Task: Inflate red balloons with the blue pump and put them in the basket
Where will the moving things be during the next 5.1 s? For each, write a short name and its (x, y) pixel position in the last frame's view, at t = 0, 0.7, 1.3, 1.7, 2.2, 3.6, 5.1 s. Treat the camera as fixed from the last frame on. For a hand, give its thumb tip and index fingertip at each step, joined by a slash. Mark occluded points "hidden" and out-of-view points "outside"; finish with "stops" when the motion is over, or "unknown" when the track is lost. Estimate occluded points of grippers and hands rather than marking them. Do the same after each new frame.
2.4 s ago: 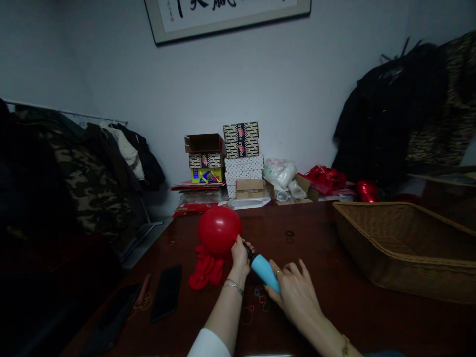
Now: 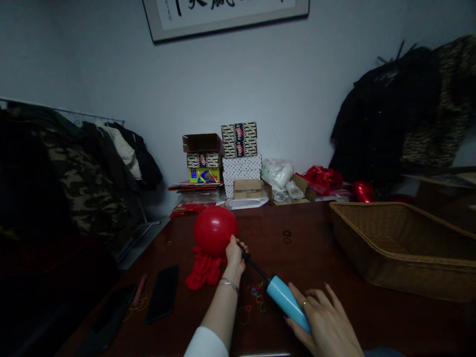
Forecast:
inflated red balloon: (216, 230) (218, 231) (217, 230) (218, 231) (216, 230) (223, 232) (274, 249)
blue hand pump: (284, 297) (267, 278) (263, 276) (264, 278) (273, 286) (307, 264) (310, 276)
left hand: (233, 232)/(238, 241) (235, 237)/(239, 244) (237, 239)/(240, 245) (237, 239)/(240, 244) (234, 238)/(236, 242) (239, 240)/(240, 251) (262, 269)/(252, 286)
right hand: (294, 317)/(289, 285) (272, 291)/(270, 266) (268, 289)/(268, 265) (269, 292)/(268, 266) (280, 302)/(277, 273) (310, 272)/(315, 258) (255, 273)/(252, 243)

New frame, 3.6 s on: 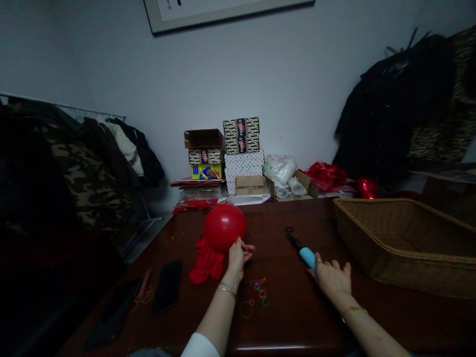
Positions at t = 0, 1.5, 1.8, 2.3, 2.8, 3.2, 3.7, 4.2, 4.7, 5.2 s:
inflated red balloon: (225, 228) (277, 245) (282, 256) (263, 255) (265, 255) (258, 262) (260, 250) (246, 263) (226, 275) (229, 278)
blue hand pump: (310, 260) (314, 272) stops
left hand: (241, 235)/(243, 246) (265, 264)/(255, 281) (251, 252)/(248, 254) (255, 252)/(261, 242) (259, 250)/(262, 241) (257, 252)/(266, 241) (252, 245)/(256, 234) (248, 249)/(258, 241) (232, 257)/(236, 253) (234, 260)/(238, 256)
right hand: (312, 268)/(318, 254) (258, 268)/(255, 239) (261, 268)/(262, 236) (264, 263)/(272, 228) (260, 257)/(268, 231) (264, 262)/(265, 229) (251, 261)/(266, 228) (245, 277)/(263, 218) (248, 270)/(252, 239) (269, 298)/(266, 286)

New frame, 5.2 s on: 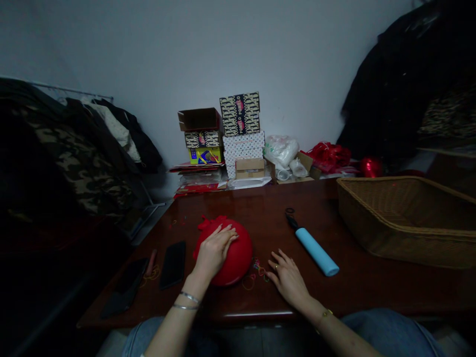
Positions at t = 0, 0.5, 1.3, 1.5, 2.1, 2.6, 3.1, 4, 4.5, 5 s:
inflated red balloon: (229, 256) (229, 256) (231, 256) (232, 257) (230, 257) (231, 256) (233, 258) (232, 259) (231, 266) (231, 263)
small rubber band: hidden (261, 273) (259, 245) (245, 237) (244, 236) (242, 237) (244, 235) (241, 241) (239, 245) hidden
left hand: (233, 239)/(238, 236) (233, 241)/(238, 237) (239, 242)/(244, 239) (239, 242)/(245, 237) (238, 241)/(244, 235) (236, 239)/(240, 236) (240, 243)/(246, 240) (240, 246)/(247, 243) (230, 237)/(235, 225) (236, 243)/(236, 222)
right hand: (268, 272)/(266, 262) (267, 276)/(263, 274) (262, 239)/(259, 238) (249, 232)/(246, 232) (249, 232)/(245, 232) (248, 237)/(244, 242) (251, 232)/(245, 223) (242, 236)/(236, 226) (227, 254)/(230, 227) (232, 240)/(228, 237)

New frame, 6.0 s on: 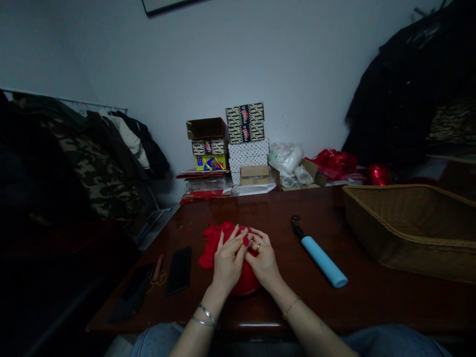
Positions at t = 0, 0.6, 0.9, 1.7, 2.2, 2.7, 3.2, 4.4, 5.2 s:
inflated red balloon: (244, 268) (243, 267) (243, 268) (243, 264) (241, 257) (243, 263) (242, 279) (239, 294) (238, 273)
small rubber band: hidden hidden hidden (245, 240) hidden hidden hidden (233, 260) hidden
left hand: (246, 246)/(253, 238) (245, 247)/(251, 238) (246, 247)/(252, 239) (246, 246)/(250, 235) (237, 241)/(245, 238) (238, 252)/(251, 248) (237, 258)/(250, 250) (228, 259)/(213, 273) (244, 266)/(240, 240)
right hand: (242, 248)/(238, 243) (244, 248)/(238, 247) (242, 249)/(238, 245) (241, 247)/(236, 245) (245, 251)/(235, 253) (249, 254)/(245, 265) (249, 257)/(242, 267) (241, 258)/(239, 262) (240, 257)/(232, 255)

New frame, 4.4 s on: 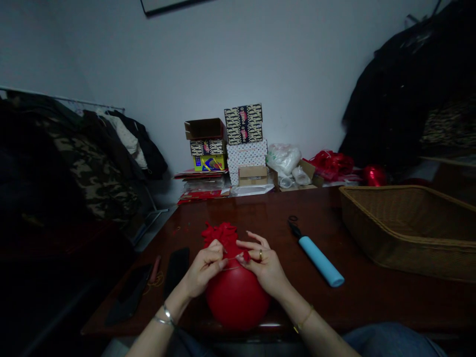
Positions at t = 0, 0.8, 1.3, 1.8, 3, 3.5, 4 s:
inflated red balloon: (238, 294) (237, 272) (240, 290) (245, 290) (246, 291) (250, 295) (250, 294)
left hand: (227, 259)/(212, 273) (242, 265)/(239, 239) (235, 254)/(238, 252) (241, 260)/(251, 245) (235, 254)/(241, 249) (239, 251)/(239, 252) (232, 258)/(232, 247)
right hand: (240, 258)/(237, 261) (239, 256)/(231, 254) (245, 261)/(236, 251) (242, 253)/(234, 245) (243, 243)/(244, 230) (236, 258)/(236, 248) (238, 259)/(236, 261)

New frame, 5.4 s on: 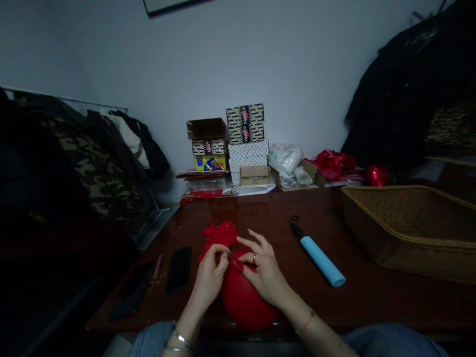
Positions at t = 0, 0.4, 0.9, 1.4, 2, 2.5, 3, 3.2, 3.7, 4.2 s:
inflated red balloon: (250, 292) (244, 295) (243, 295) (240, 295) (243, 288) stops
left hand: (228, 252)/(230, 255) (223, 250)/(228, 256) (224, 249)/(228, 256) (229, 255)/(225, 252) (231, 244)/(232, 255) (229, 244)/(229, 250) (240, 255)/(238, 243) (244, 261)/(242, 249) (243, 260)/(246, 256) (237, 257)/(244, 251)
right hand: (239, 263)/(236, 265) (238, 263)/(237, 259) (239, 263)/(239, 257) (238, 260)/(238, 258) (237, 262)/(238, 258) (239, 260)/(239, 258) (244, 256)/(237, 252) (245, 255)/(239, 261) (248, 253)/(241, 248) (246, 260)/(242, 254)

